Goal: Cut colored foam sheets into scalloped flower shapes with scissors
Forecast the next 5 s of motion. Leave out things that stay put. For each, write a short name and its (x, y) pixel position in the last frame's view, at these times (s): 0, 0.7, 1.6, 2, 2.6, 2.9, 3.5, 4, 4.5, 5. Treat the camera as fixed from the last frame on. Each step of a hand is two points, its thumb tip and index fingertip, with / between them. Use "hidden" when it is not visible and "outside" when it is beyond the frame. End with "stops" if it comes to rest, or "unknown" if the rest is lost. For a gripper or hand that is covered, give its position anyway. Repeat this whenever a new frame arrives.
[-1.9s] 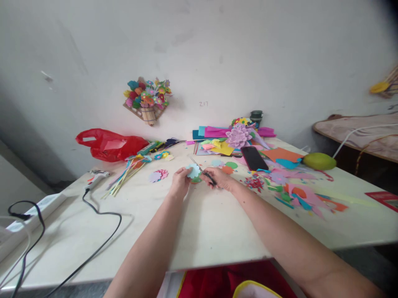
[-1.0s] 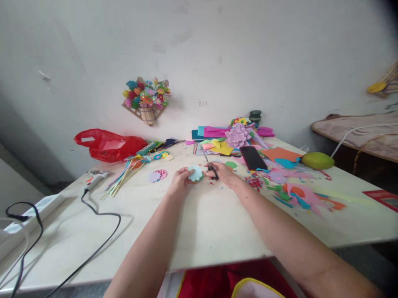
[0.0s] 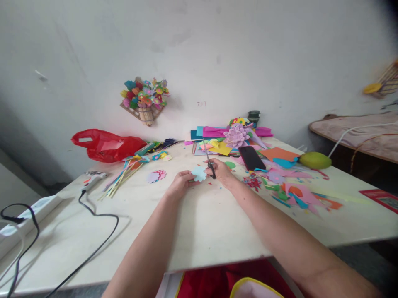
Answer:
black-handled scissors: (210, 164) (207, 168) (201, 172) (201, 173) (201, 172) (201, 173) (201, 174) (201, 173) (201, 173) (204, 171)
light blue foam flower: (199, 173) (197, 175) (192, 172) stops
right hand: (203, 172)/(206, 163) (200, 174)/(202, 166) (199, 177)/(202, 180) (199, 178)/(202, 180) (200, 179)/(203, 179) (200, 180)/(202, 180) (198, 179)/(202, 181) (198, 179)/(202, 181) (197, 179)/(202, 181) (197, 178)/(201, 174)

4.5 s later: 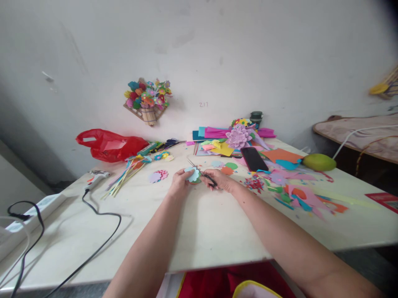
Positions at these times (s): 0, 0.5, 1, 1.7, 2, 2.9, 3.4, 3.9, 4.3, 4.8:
black-handled scissors: (203, 174) (206, 172) (209, 168) (207, 168) (207, 170) (205, 171) (207, 169) (211, 167) (208, 169) (205, 171)
light blue foam flower: (193, 174) (195, 175) (200, 179) (197, 173) (197, 173) (194, 171) (195, 171) (199, 174) (199, 179) (195, 175)
left hand: (195, 171)/(194, 170) (198, 172)/(195, 173) (205, 178)/(201, 180) (197, 171)/(193, 176) (197, 171)/(191, 176) (193, 170)/(188, 174) (194, 170)/(188, 174) (199, 175)/(194, 177) (201, 176)/(199, 180) (197, 171)/(196, 175)
right hand: (199, 179)/(204, 181) (199, 179)/(203, 174) (205, 175)/(205, 167) (203, 177)/(203, 170) (201, 178)/(204, 173) (202, 176)/(203, 176) (201, 176)/(203, 171) (203, 171)/(206, 165) (203, 175)/(204, 168) (201, 176)/(204, 178)

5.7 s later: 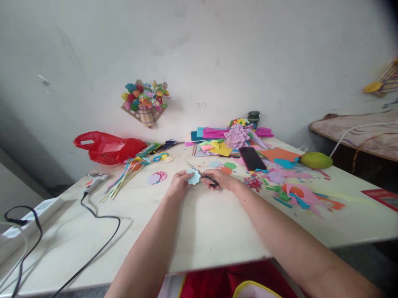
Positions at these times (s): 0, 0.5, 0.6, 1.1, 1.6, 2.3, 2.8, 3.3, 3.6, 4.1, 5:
black-handled scissors: (202, 175) (202, 175) (202, 175) (205, 172) (205, 170) (208, 167) (211, 167) (217, 162) (218, 160) (212, 168) (213, 175)
light blue foam flower: (193, 177) (193, 177) (193, 177) (192, 175) (194, 174) (190, 169) (160, 180) stops
green foam circles: (196, 180) (196, 180) (196, 180) (196, 180) (196, 180) (196, 180) (196, 180) (196, 180) (196, 180) (196, 176) (201, 173)
left hand: (195, 174)/(193, 176) (195, 174)/(193, 177) (195, 174)/(193, 176) (193, 171)/(191, 173) (195, 171)/(192, 176) (191, 169)/(184, 174) (153, 171)/(146, 172) (192, 177)/(189, 176) (195, 180)/(191, 176) (191, 179)/(190, 179) (193, 175)/(196, 176)
right hand: (201, 181)/(204, 183) (201, 182)/(205, 183) (201, 181)/(204, 182) (201, 177)/(203, 177) (199, 178)/(201, 171) (201, 172)/(205, 167) (204, 169)/(208, 167) (211, 162)/(213, 162) (214, 163)/(217, 163) (215, 173)/(215, 171) (215, 170)/(211, 170)

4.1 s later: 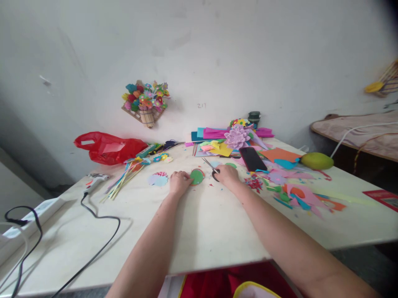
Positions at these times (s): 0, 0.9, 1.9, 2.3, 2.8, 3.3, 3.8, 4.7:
green foam circles: (197, 176) (202, 174) (199, 175) (202, 168) (200, 171) stops
left hand: (192, 179)/(190, 180) (194, 175)/(196, 176) (190, 174)/(191, 176) (195, 172)/(194, 172) (197, 173)/(193, 177) stops
right hand: (215, 173)/(215, 172) (215, 171)/(211, 170) (203, 175)/(208, 178) (204, 169)/(212, 174) (227, 164)/(227, 165) (228, 171)/(231, 170) stops

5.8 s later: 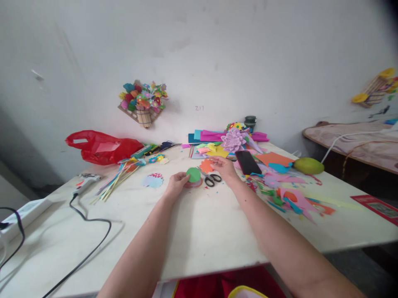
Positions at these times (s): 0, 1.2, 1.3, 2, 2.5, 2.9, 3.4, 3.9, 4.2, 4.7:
orange foam flower: (206, 166) (207, 171) (207, 174) (204, 179) (203, 181) (204, 178) (203, 174) (201, 173) (197, 177) (197, 179)
left hand: (193, 175)/(191, 177) (191, 173)/(187, 179) (191, 174)/(187, 179) (190, 173)/(189, 178) (192, 173)/(193, 180) (184, 169)/(183, 176) (187, 173)/(183, 175) (190, 175)/(187, 176) (193, 178)/(191, 179) (194, 179)/(193, 181)
right hand: (209, 165)/(209, 158) (209, 168)/(206, 168) (209, 173)/(204, 173) (201, 175)/(203, 178) (202, 176)/(206, 179) (206, 171)/(209, 176) (208, 171)/(204, 167) (205, 167)/(207, 169) (201, 171)/(202, 171) (198, 173)/(201, 174)

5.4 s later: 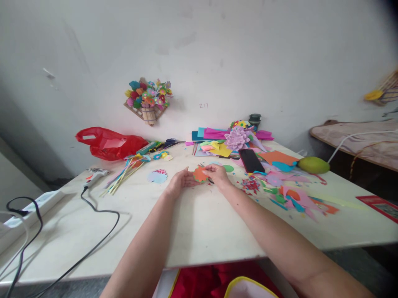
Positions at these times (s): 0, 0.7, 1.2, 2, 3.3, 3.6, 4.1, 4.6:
left hand: (190, 167)/(195, 175) (199, 176)/(196, 177) (199, 176)/(195, 178) (194, 170)/(194, 176) (198, 174)/(191, 179) stops
right hand: (201, 171)/(205, 169) (201, 170)/(204, 170) (200, 171)/(202, 166) (201, 171)/(203, 174) (197, 173)/(200, 178) stops

